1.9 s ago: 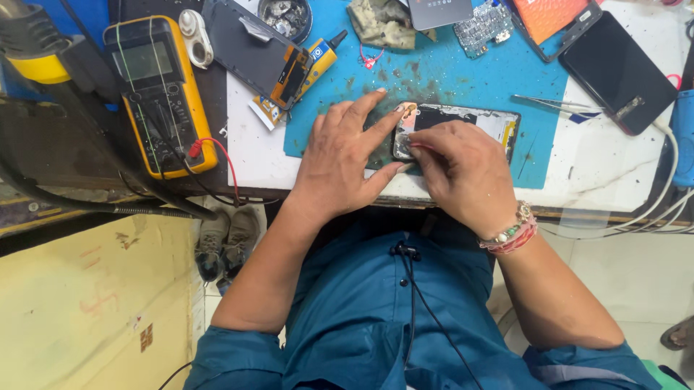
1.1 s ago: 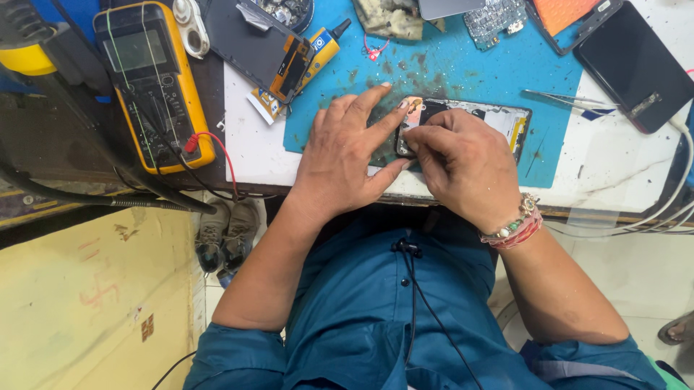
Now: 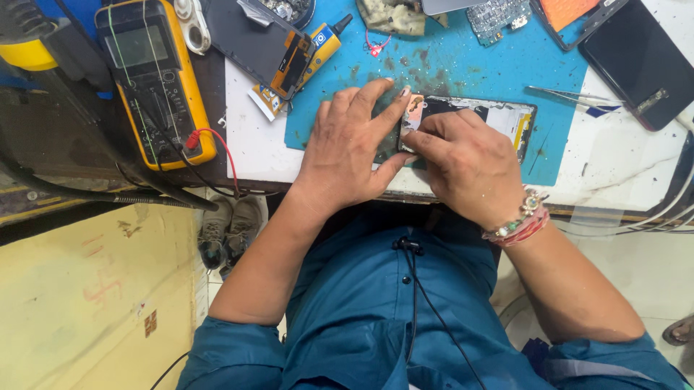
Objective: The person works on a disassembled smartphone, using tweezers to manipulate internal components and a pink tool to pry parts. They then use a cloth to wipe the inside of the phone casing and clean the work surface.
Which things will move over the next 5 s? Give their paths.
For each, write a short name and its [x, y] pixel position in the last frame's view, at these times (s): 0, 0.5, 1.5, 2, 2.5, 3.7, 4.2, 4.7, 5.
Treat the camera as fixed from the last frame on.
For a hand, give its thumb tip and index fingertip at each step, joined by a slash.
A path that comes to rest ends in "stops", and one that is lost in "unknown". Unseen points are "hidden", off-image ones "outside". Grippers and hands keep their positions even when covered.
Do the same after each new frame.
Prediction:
pink utility knife: hidden hidden [423, 207] [433, 183] hidden hidden hidden hidden hidden
left hand: [408, 161]/[406, 93] [410, 164]/[409, 98] [403, 208]/[408, 197] [405, 189]/[396, 167] [406, 164]/[419, 80] stops
right hand: [419, 166]/[405, 143] [423, 173]/[406, 153] [428, 220]/[424, 200] [442, 184]/[436, 168] [414, 147]/[418, 138] [415, 146]/[420, 137] [415, 146]/[420, 138] [413, 150]/[418, 141] [414, 152]/[418, 144]

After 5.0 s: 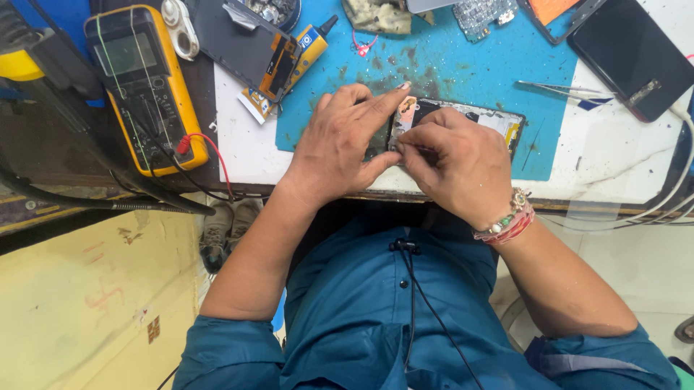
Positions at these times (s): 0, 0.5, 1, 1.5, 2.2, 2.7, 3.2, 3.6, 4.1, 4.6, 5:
left hand: [398, 162]/[405, 82] [400, 161]/[405, 79] [403, 165]/[402, 78] [406, 169]/[385, 59] [405, 164]/[395, 65] [405, 164]/[400, 72] [403, 164]/[401, 74] [404, 163]/[401, 77] [398, 165]/[395, 133] [381, 154]/[380, 147] [395, 160]/[392, 102]
right hand: [403, 149]/[406, 141] [406, 145]/[405, 136] [409, 158]/[402, 145] [416, 109]/[415, 103] [411, 126]/[405, 117] [410, 123]/[409, 115] [409, 129]/[407, 122] [412, 132]/[410, 124] [417, 125]/[421, 119] [419, 129]/[421, 124] [414, 142]/[405, 129]

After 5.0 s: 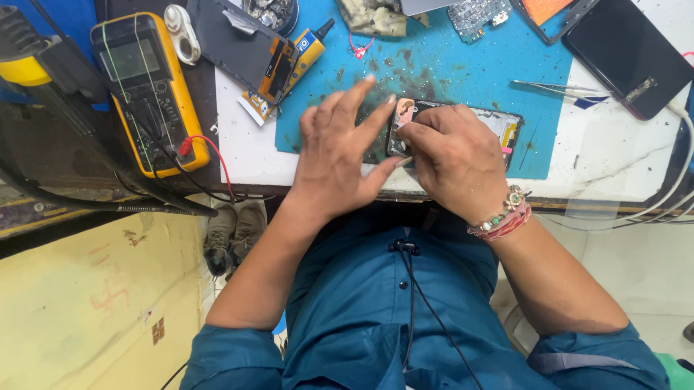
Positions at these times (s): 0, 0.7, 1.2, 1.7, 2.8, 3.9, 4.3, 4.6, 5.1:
disassembled smartphone frame: [455, 134] [455, 134] [450, 137] [449, 131] [354, 170] [408, 219] [412, 223] [420, 228] [428, 226]
pink utility knife: [505, 151] [499, 118] [576, 82] [651, 2] stops
dirty beige cloth: [372, 16] [372, 16] [372, 16] [372, 16] outside [422, 163] [462, 174] [464, 177] [430, 177]
left hand: [394, 162]/[389, 105] [403, 164]/[398, 102] [404, 165]/[393, 96] [372, 138]/[368, 119] [278, 120]/[372, 108] [371, 160]/[440, 181] [382, 168]/[450, 189] [391, 169]/[459, 193] [394, 161]/[459, 183]
right hand: [411, 144]/[402, 132] [414, 141]/[398, 129] [466, 109]/[448, 92] [446, 163]/[454, 116] [377, 32]/[386, 10] [428, 169]/[429, 156] [436, 172]/[442, 163] [447, 175]/[457, 166] [448, 164]/[457, 153]

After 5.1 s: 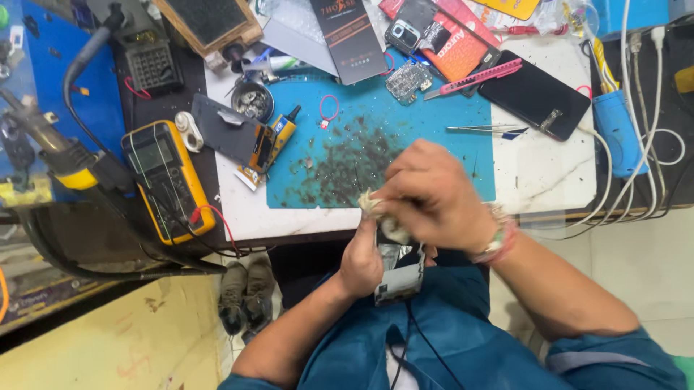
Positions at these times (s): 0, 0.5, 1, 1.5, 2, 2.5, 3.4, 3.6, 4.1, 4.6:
disassembled smartphone frame: [399, 258] [386, 239] [383, 224] [384, 215] [363, 185] [364, 166] [337, 169] [332, 168] [332, 169] [340, 179]
dirty beige cloth: [384, 216] [429, 190] [466, 186] [383, 188] [370, 233] [362, 186] [370, 220] [365, 225] [365, 229] [402, 189]
left hand: [363, 207]/[422, 219] [342, 194]/[412, 196] [324, 185]/[406, 169] [334, 188]/[392, 166] [315, 159]/[382, 138] [311, 142]/[380, 126] [265, 162]/[332, 116] [262, 164]/[328, 118] [260, 171]/[326, 123] [300, 171]/[330, 131]
right hand: [396, 204]/[399, 195] [430, 176]/[435, 171] [475, 170]/[467, 160] [391, 204]/[398, 190] [377, 228]/[368, 223] [369, 209]/[362, 206] [379, 210]/[387, 213] [375, 211]/[383, 212] [378, 213]/[382, 211] [397, 219]/[399, 210]

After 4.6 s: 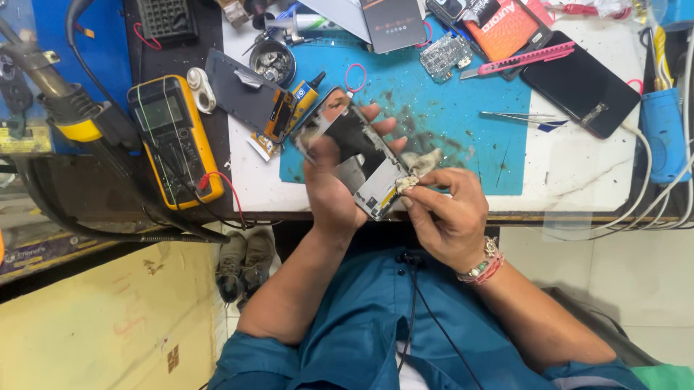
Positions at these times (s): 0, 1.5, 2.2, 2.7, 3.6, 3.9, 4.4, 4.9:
disassembled smartphone frame: [352, 155] [343, 144] [387, 120] [389, 116] [398, 105] [404, 102] [399, 112] [399, 107]
pink utility knife: [520, 61] [520, 61] [493, 66] [439, 86] [496, 149] [477, 192] [522, 124] [516, 125]
dirty beige cloth: [418, 169] [397, 179] [608, 26] hidden hidden hidden hidden hidden
left hand: [310, 145]/[344, 101] [340, 119]/[351, 114] [400, 103]/[377, 96] [397, 102]/[376, 95] [403, 102]/[385, 97] stops
right hand: [410, 200]/[413, 191] [400, 172]/[408, 173] [508, 74]/[488, 58] [438, 93]/[434, 87] [409, 146]/[407, 132] [395, 195]/[387, 182] [432, 90]/[433, 89] [432, 91]/[432, 90]

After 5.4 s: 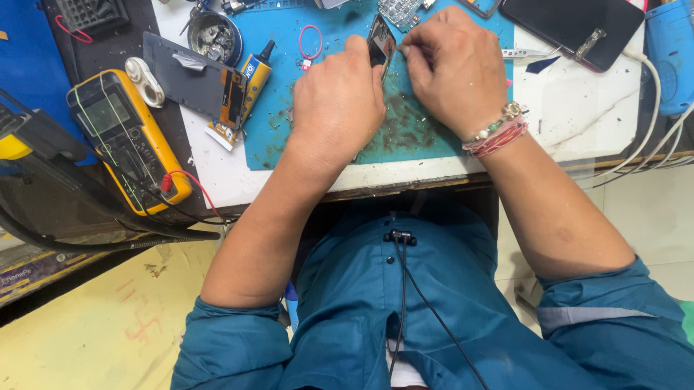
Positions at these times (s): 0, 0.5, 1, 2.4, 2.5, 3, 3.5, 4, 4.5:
pink utility knife: [507, 82] [507, 84] [496, 107] [488, 159] [501, 122] [510, 70] [510, 70] [510, 72] [484, 127]
right hand: [414, 51]/[411, 49] [411, 53]/[411, 53] [398, 82]/[397, 80] [396, 129]/[394, 124] [407, 96]/[406, 93] [419, 56]/[416, 58] [416, 54]/[411, 59] [414, 72]/[408, 72] [392, 131]/[388, 114]

